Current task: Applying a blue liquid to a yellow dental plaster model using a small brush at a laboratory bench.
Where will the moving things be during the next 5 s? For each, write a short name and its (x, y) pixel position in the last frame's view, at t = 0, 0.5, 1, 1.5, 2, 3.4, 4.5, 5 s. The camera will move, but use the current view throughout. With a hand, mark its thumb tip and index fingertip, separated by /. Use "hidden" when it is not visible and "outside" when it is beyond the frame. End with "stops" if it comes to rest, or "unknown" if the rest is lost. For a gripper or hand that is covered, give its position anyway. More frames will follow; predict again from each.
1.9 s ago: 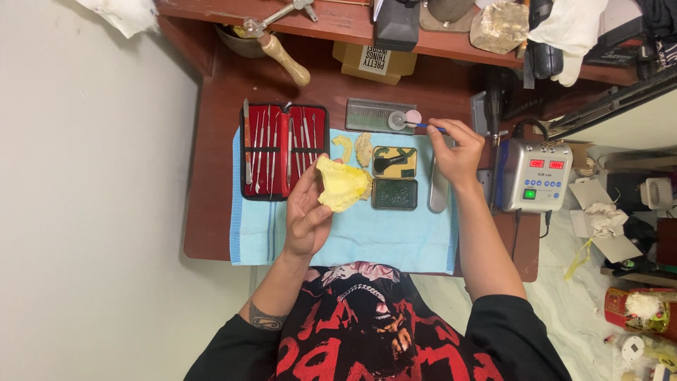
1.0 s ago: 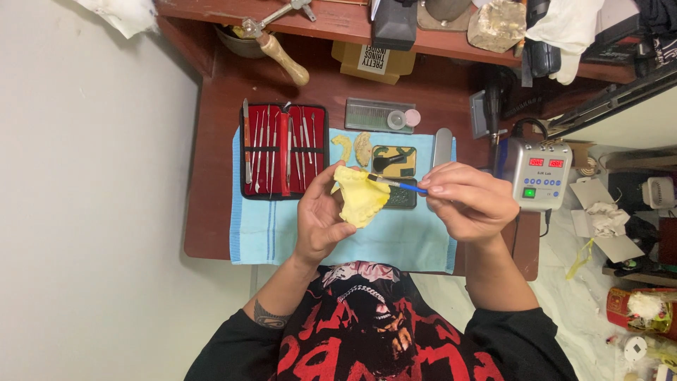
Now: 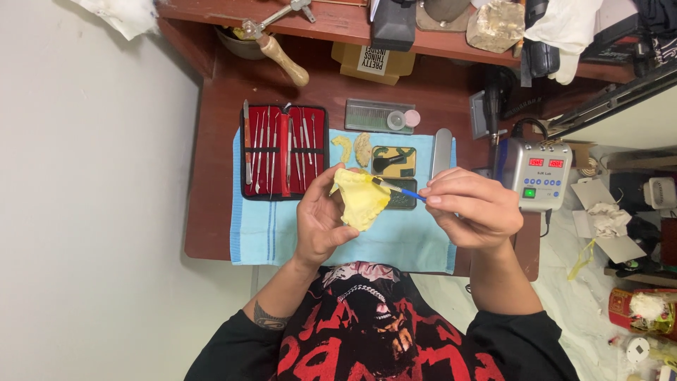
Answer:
yellow dental plaster model: (361, 199) (360, 199) (359, 200) (361, 200) (363, 203) (361, 207) (343, 188) (349, 200)
small blue-handled brush: (413, 195) (410, 198) (416, 198) (418, 183) (414, 186) (437, 176) (421, 122) (416, 192)
left hand: (359, 235)/(341, 166) (346, 231)/(341, 167) (348, 235)/(339, 168) (363, 238)/(339, 167) (367, 241)/(340, 172) (360, 250)/(341, 174) (314, 201)/(331, 161) (319, 219)/(338, 169)
right hand: (426, 202)/(428, 207) (425, 205)/(425, 212) (431, 203)/(430, 210) (438, 180)/(442, 178) (429, 185)/(435, 183) (446, 172)/(450, 168) (424, 122)/(423, 115) (432, 192)/(436, 185)

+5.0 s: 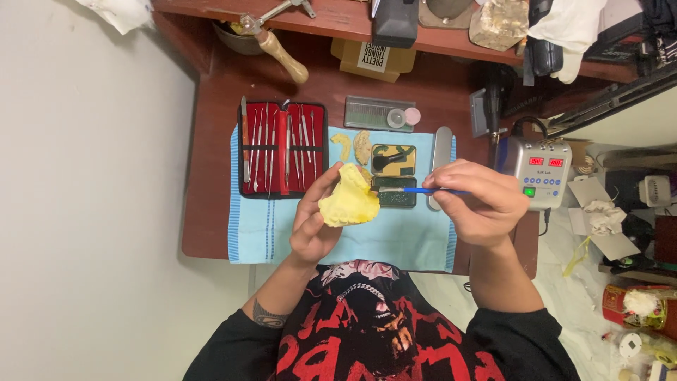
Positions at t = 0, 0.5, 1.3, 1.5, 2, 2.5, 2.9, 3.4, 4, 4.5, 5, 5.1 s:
yellow dental plaster model: (349, 198) (350, 201) (331, 204) (329, 207) (331, 212) (331, 212) (331, 210) (331, 210) (331, 210) (333, 202) (339, 203) (339, 204)
small blue-handled brush: (417, 190) (416, 195) (419, 215) (401, 222) (396, 228) (395, 228) (389, 230) (391, 230) (387, 232) (411, 221) (396, 213) (399, 213)
left hand: (319, 218)/(337, 166) (325, 225)/(339, 167) (291, 200)/(319, 174) (292, 194)/(318, 184) (295, 196)/(323, 193) (296, 194)/(324, 193) (295, 193)/(322, 192) (296, 194)/(324, 192) (294, 194)/(323, 191) (284, 210)/(314, 194) (301, 234)/(321, 206) (304, 235)/(321, 208)
right hand: (434, 191)/(437, 184) (430, 198)/(434, 193) (446, 223)/(451, 218) (428, 232)/(431, 232) (423, 236)/(425, 237) (424, 235)/(423, 236) (413, 239)/(416, 241) (417, 239)/(419, 242) (406, 244)/(407, 250) (434, 235)/(432, 241) (413, 224)/(409, 229) (419, 222)/(414, 228)

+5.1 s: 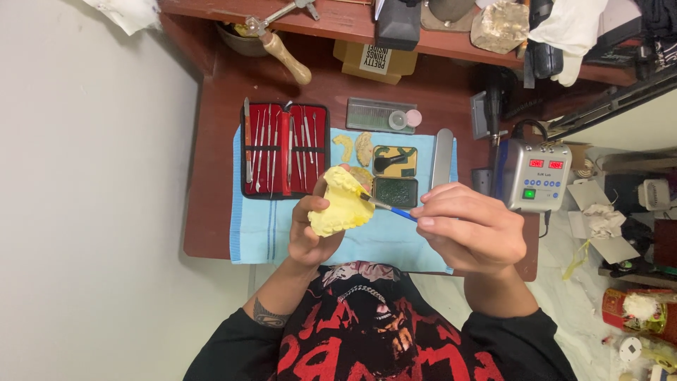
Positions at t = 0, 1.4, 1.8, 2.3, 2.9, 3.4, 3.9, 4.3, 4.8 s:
yellow dental plaster model: (342, 204) (346, 210) (345, 204) (345, 202) (344, 196) (344, 197) (345, 197) (347, 196) (353, 182)
small blue-handled brush: (402, 213) (403, 208) (398, 209) (397, 208) (402, 202) (402, 201) (405, 201) (402, 198) (420, 122)
left hand: (307, 235)/(323, 208) (331, 253)/(334, 225) (330, 249)/(331, 218) (329, 246)/(331, 210) (320, 234)/(329, 196) (322, 235)/(330, 196) (324, 235)/(332, 198) (329, 233)/(336, 198) (327, 191)/(332, 154)
right hand: (422, 222)/(417, 228) (421, 215)/(422, 219) (412, 222)/(409, 226) (412, 219)/(406, 225) (418, 214)/(412, 218) (417, 210)/(413, 216) (422, 211)/(417, 215) (416, 204)/(414, 213) (419, 121)/(416, 118)

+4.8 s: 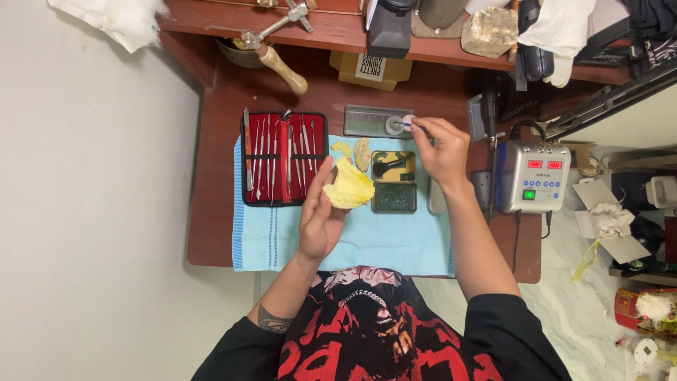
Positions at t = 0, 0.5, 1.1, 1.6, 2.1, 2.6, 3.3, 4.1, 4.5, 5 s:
yellow dental plaster model: (349, 186) (345, 188) (340, 199) (342, 199) (342, 199) (343, 199) (342, 198) (343, 208) stops
small blue-handled brush: (415, 126) (414, 128) (401, 212) (390, 219) (389, 215) (391, 214) (394, 212) (423, 219) (405, 214) (402, 212)
left hand: (324, 196)/(328, 160) (309, 197)/(332, 188) (300, 183)/(337, 188) (306, 185)/(342, 194) (308, 185)/(341, 194) (310, 183)/(342, 195) (312, 184)/(344, 194) (322, 243)/(331, 217) (336, 258)/(337, 223) (337, 254)/(339, 219)
right hand: (414, 125)/(410, 122) (413, 126)/(410, 124) (421, 220)/(426, 223) (406, 230)/(410, 235) (405, 227)/(408, 233) (409, 225)/(411, 229) (411, 220)/(414, 225) (449, 231)/(454, 225) (420, 220)/(417, 226) (417, 219)/(414, 225)

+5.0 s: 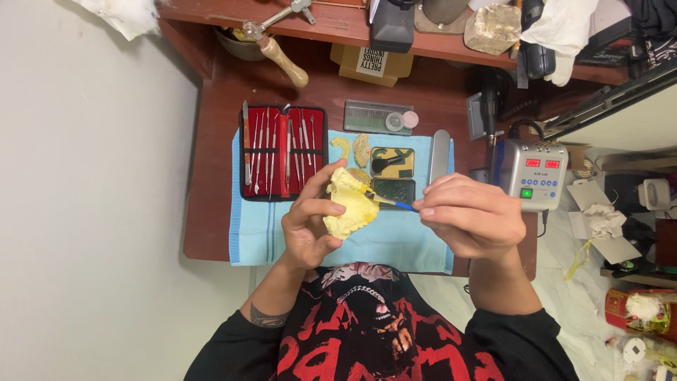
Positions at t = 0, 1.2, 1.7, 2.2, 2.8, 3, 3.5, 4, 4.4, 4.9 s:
small blue-handled brush: (406, 206) (421, 202) (416, 195) (413, 200) (408, 198) (414, 195) (409, 194) (415, 193) (424, 190) (414, 201)
left hand: (340, 248)/(342, 213) (342, 250)/(342, 215) (349, 255)/(346, 219) (352, 255)/(346, 219) (347, 251)/(344, 215) (347, 250)/(344, 214) (356, 253)/(348, 218) (353, 252)/(347, 217) (353, 255)/(345, 223) (350, 260)/(344, 228)
right hand: (421, 214)/(418, 219) (440, 208)/(440, 208) (430, 196)/(436, 194) (429, 204)/(435, 202) (426, 200)/(432, 198) (433, 197)/(438, 195) (423, 195)/(429, 195) (431, 189)/(436, 189) (442, 198)/(447, 196) (433, 205)/(434, 199)

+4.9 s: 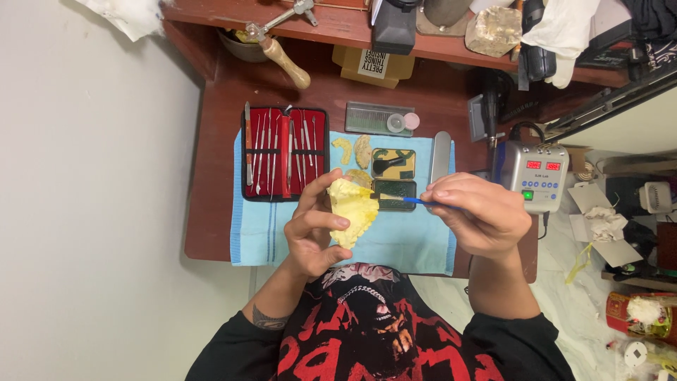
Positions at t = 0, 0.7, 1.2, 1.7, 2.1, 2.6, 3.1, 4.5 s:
yellow dental plaster model: (352, 212) (342, 195) (342, 191) (342, 191) (342, 190) (343, 189) (345, 192) (349, 209)
small blue-handled brush: (415, 201) (423, 127) (418, 127) (425, 132) (425, 131) (425, 132) (421, 183) (397, 209)
left hand: (350, 259)/(345, 227) (326, 238)/(329, 204) (332, 232)/(331, 199) (332, 228)/(331, 198) (333, 227)/(332, 197) (334, 228)/(331, 197) (346, 231)/(337, 199) (369, 255)/(351, 225)
right hand: (433, 205)/(434, 199) (427, 125)/(425, 124) (421, 128)/(419, 125) (431, 131)/(429, 127) (430, 132)/(428, 129) (430, 132)/(428, 129) (430, 192)/(435, 192) (414, 222)/(408, 225)

